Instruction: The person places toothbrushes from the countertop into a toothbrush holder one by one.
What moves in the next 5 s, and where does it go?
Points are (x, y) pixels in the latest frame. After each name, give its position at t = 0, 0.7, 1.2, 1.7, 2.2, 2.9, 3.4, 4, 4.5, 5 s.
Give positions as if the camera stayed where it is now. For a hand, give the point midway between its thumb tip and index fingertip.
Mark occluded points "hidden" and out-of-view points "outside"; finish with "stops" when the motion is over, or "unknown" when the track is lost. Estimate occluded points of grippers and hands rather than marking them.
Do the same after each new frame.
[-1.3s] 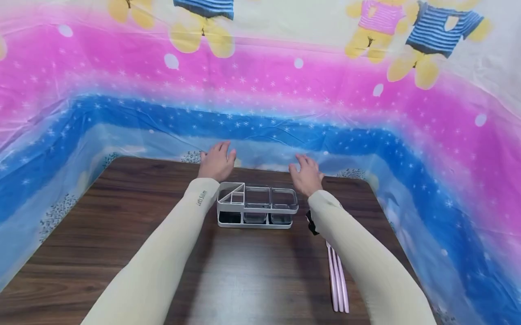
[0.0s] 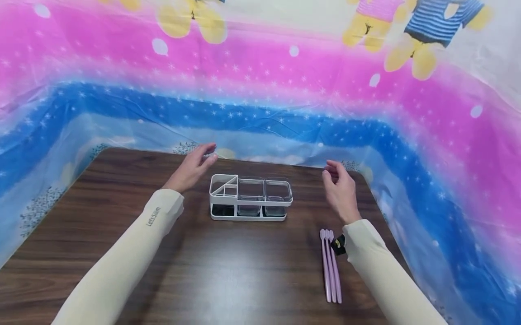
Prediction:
pink toothbrush: (335, 266) (335, 266) (335, 266) (335, 266) (335, 266) (335, 264) (337, 264) (348, 248) (320, 194) (268, 167)
left hand: (215, 151) (218, 171) (217, 178) (219, 183) stops
right hand: (318, 166) (333, 197) (332, 232) (330, 241) (327, 244) (326, 244) (326, 246) (336, 229) (317, 184) (267, 163)

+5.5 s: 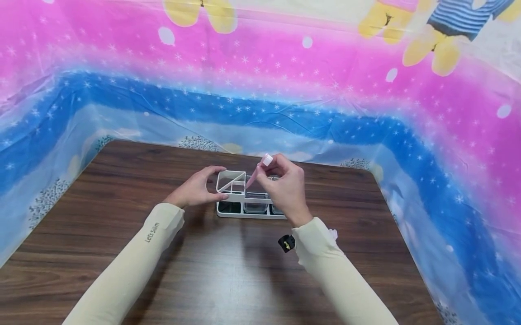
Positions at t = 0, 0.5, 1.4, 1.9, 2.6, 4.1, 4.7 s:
pink toothbrush: (257, 172) (246, 177) (236, 187) (235, 189) (240, 189) stops
right hand: (255, 168) (243, 173) (231, 184) (230, 185) (238, 187) (330, 217) (328, 234)

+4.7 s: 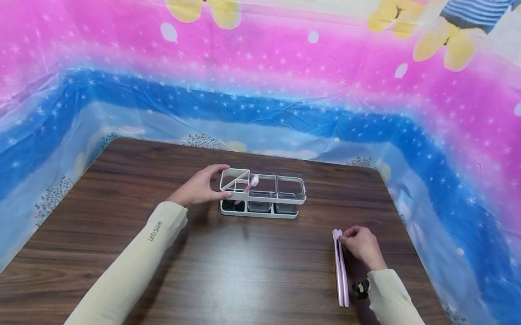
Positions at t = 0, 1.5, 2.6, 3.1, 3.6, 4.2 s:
pink toothbrush: (344, 268) (349, 267) (345, 224) (324, 196) (308, 184) (272, 177)
right hand: (335, 235) (334, 239) (335, 199) (326, 182) (314, 170) (292, 171)

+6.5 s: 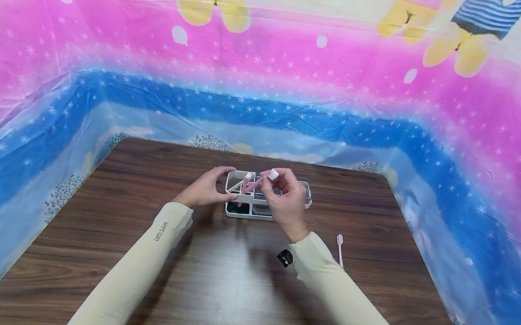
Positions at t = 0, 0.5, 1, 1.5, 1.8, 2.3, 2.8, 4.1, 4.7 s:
pink toothbrush: (260, 181) (258, 182) (253, 186) (250, 189) (248, 190) (249, 191) stops
right hand: (261, 176) (256, 177) (251, 182) (247, 183) (246, 184) (246, 185) (247, 186) (306, 194) (322, 211)

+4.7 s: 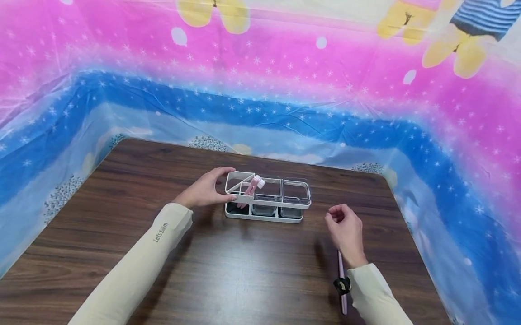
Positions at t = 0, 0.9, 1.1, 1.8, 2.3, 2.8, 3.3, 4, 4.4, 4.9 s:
pink toothbrush: (342, 274) (342, 274) (342, 274) (341, 273) (340, 271) (337, 262) (330, 241) (313, 206) (303, 193) (289, 188)
right hand: (322, 211) (332, 242) (333, 245) (332, 253) (330, 251) (329, 240) (326, 220) (314, 190) (306, 184) (291, 181)

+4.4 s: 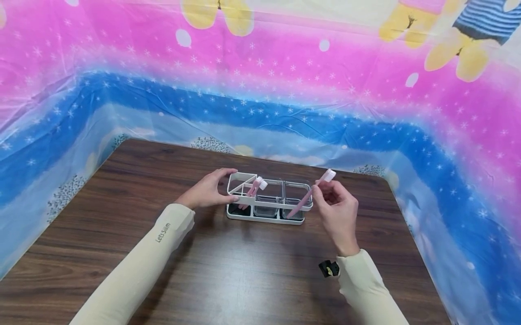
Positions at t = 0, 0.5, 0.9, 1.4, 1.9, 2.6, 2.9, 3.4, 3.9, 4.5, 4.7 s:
pink toothbrush: (310, 194) (295, 188) (285, 186) (277, 183) (266, 185) (257, 188) (255, 191) (251, 193) (250, 195) stops
right hand: (308, 185) (294, 182) (285, 181) (277, 179) (266, 182) (254, 187) (251, 189) (247, 190) (245, 192) stops

